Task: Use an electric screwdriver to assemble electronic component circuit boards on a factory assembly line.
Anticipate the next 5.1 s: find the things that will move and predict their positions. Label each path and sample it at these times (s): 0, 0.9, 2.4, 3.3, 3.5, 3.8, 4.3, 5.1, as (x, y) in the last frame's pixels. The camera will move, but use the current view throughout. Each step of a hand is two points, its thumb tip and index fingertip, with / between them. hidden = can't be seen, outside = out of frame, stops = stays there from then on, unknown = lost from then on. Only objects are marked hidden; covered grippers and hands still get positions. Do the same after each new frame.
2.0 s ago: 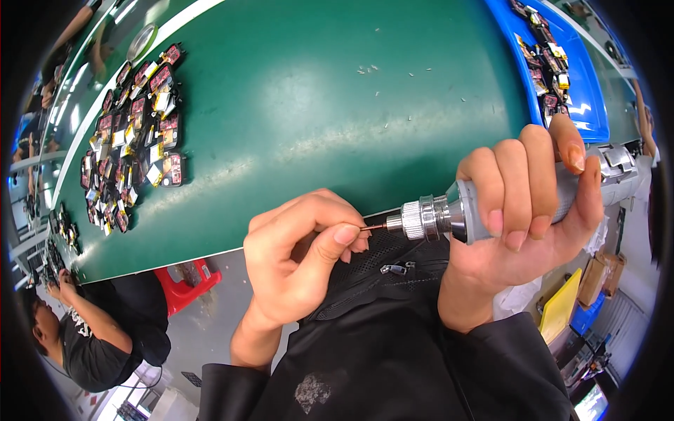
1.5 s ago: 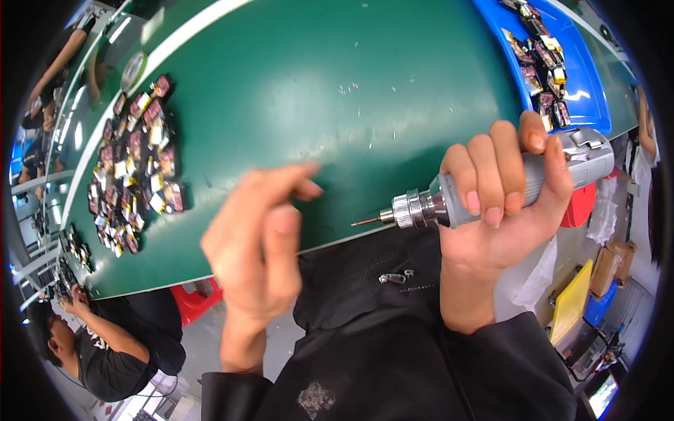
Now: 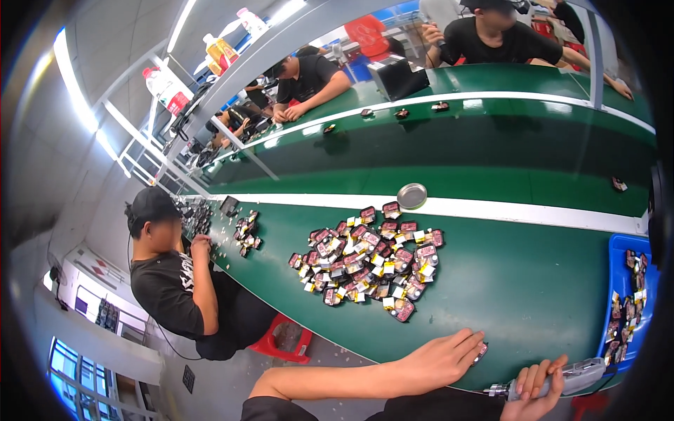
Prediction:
gray electric screwdriver: (546, 384) (539, 387) (520, 356) (561, 374) (567, 378) (569, 377) (562, 382) (546, 393)
black module with red circuit board: (477, 350) (472, 377) (475, 374) hidden hidden hidden hidden hidden
left hand: (457, 363)/(482, 339) (450, 379)/(464, 366) (451, 375)/(470, 362) (403, 261)/(415, 242) (500, 298)/(512, 286) (524, 289)/(537, 280) (500, 330)/(499, 324) (471, 388)/(475, 390)
right hand: (559, 367)/(551, 371) (572, 379)/(547, 382) (544, 344)/(530, 354) (572, 363)/(563, 364) (578, 363)/(568, 365) (573, 369)/(563, 371) (583, 362)/(578, 366) (594, 376)/(581, 377)

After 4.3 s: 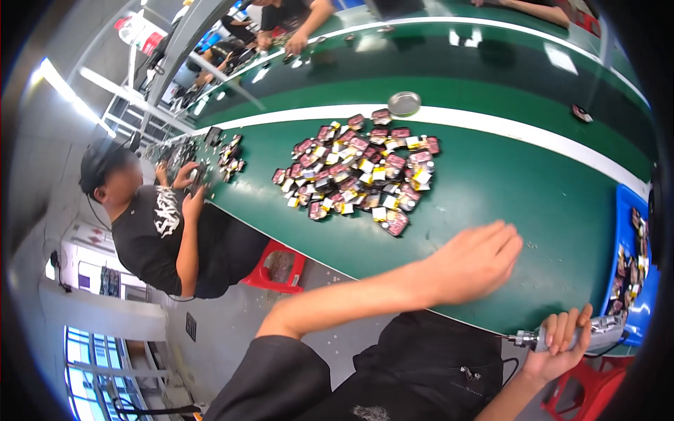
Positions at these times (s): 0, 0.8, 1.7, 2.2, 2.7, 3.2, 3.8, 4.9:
gray electric screwdriver: (567, 336) (557, 345) (572, 324) (566, 326) (566, 325) (548, 336) (509, 342) (549, 307)
black module with red circuit board: (581, 114) (581, 114) (581, 114) (546, 105) (529, 179) (478, 293) (487, 307) (483, 316)
tiny silver screw: hidden (478, 330) (502, 309) (491, 317) (481, 325) (471, 332) hidden (493, 295)
left hand: (506, 260)/(506, 252) (476, 325)/(480, 329) (504, 218)/(514, 199) (546, 115)/(541, 96) (514, 190)/(531, 170) (452, 295)/(481, 282) (460, 317)/(481, 296) (456, 313)/(482, 297)
right hand: (589, 319)/(583, 322) (608, 336)/(596, 333) (593, 312)/(582, 312) (571, 316)/(563, 315) (578, 312)/(567, 315) (570, 326)/(561, 327) (493, 329)/(490, 328) (600, 298)/(575, 299)

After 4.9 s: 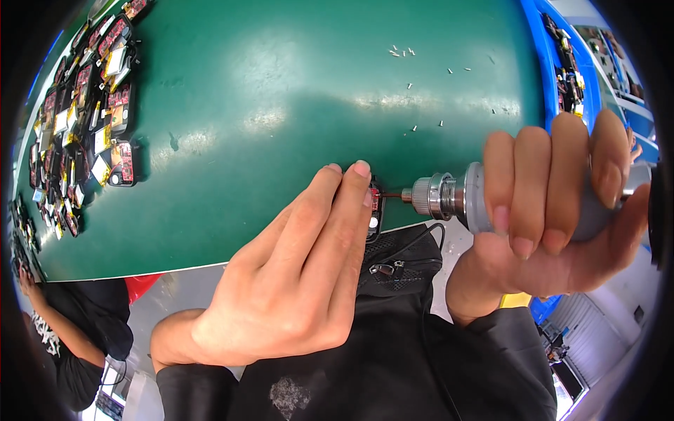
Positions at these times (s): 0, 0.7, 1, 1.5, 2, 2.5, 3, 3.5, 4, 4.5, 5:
gray electric screwdriver: (532, 197) (540, 213) (584, 212) (533, 189) (545, 195) (540, 200) (537, 204) (542, 261) (529, 263) (539, 237) (536, 183)
black module with red circuit board: (373, 210) (366, 213) (345, 228) hidden hidden hidden hidden hidden hidden hidden hidden
tiny silver screw: hidden hidden hidden hidden hidden hidden hidden (365, 266) (369, 286) (385, 247) (422, 206)
left hand: (322, 233)/(353, 192) (325, 232)/(346, 192) (317, 238)/(333, 196) unknown
right hand: (650, 207)/(607, 198) (638, 223)/(581, 221) (634, 233)/(611, 199) (536, 178)/(522, 178) (542, 186)/(531, 190) (546, 181)/(529, 191) (546, 181)/(535, 191) (616, 234)/(603, 242) (621, 242)/(609, 242) (618, 215)/(606, 221) (554, 159)/(538, 163)

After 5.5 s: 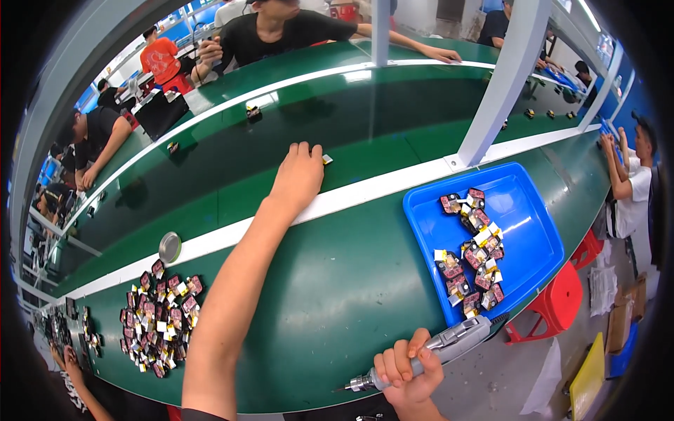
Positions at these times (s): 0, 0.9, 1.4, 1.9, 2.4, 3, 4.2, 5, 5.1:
gray electric screwdriver: (421, 358) (378, 400) (361, 406) (381, 396) (359, 376) (357, 383) (367, 399) stops
black module with red circuit board: (323, 161) (272, 383) (305, 390) (311, 390) (315, 389) stops
tiny silver screw: (335, 390) outside (314, 417) (323, 401) (311, 383) (312, 387) hidden hidden hidden
left hand: (318, 168)/(315, 149) (285, 379)/(287, 365) (305, 392)/(307, 381) (306, 401)/(309, 384) stops
right hand: (426, 349)/(414, 355) (394, 384)/(386, 389) (338, 405)/(337, 401) (417, 393)/(402, 394) (384, 361)/(363, 370) (371, 382)/(362, 380) outside/(380, 401) outside/(382, 391) (379, 420)/(382, 391)

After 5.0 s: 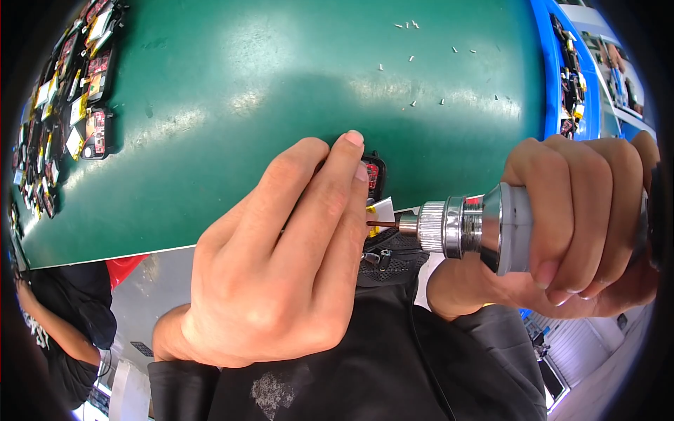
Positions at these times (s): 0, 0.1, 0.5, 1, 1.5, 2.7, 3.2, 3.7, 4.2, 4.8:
gray electric screwdriver: (542, 227) (542, 225) (553, 192) (538, 175) (539, 183) (538, 169) (550, 181) (544, 187) (550, 251) (547, 264)
tiny silver screw: hidden hidden (383, 189) (374, 172) hidden hidden hidden hidden hidden hidden
tiny silver screw: hidden hidden hidden hidden hidden hidden hidden hidden (366, 276) (381, 290)
left hand: (323, 219)/(344, 168) (323, 219)/(345, 167) (339, 223)/(342, 171) (329, 222)/(340, 169) (321, 227)/(335, 177) unknown

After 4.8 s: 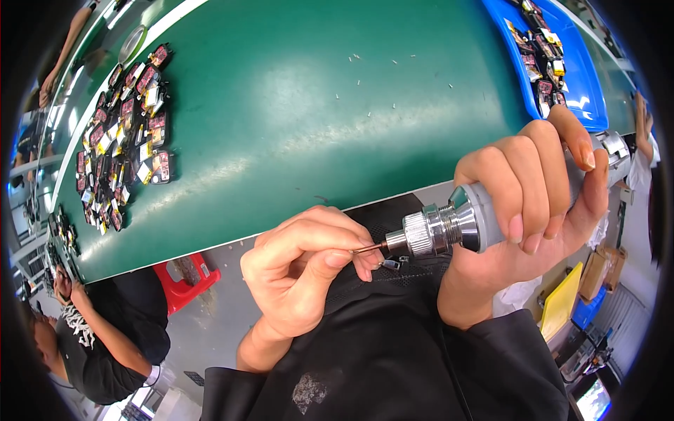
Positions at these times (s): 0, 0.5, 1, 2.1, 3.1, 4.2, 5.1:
gray electric screwdriver: (510, 208) (506, 210) (528, 174) (514, 143) (500, 158) (491, 152) (437, 116)
black module with red circuit board: hidden hidden hidden hidden (299, 146) (356, 192) (367, 189)
tiny silver screw: (353, 252) (359, 232) (370, 213) hidden (369, 195) (354, 183) hidden
left hand: (346, 248)/(362, 242) (356, 228)/(356, 225) (410, 263)/(376, 178) outside (280, 182)/(297, 135) (322, 207)/(329, 176) (323, 205)/(339, 173)
right hand: (604, 156)/(588, 168) (602, 181)/(576, 190) (592, 144)/(576, 150) (506, 125)/(492, 135) (530, 123)/(514, 132) (576, 95)/(548, 119) (517, 47)/(471, 92)

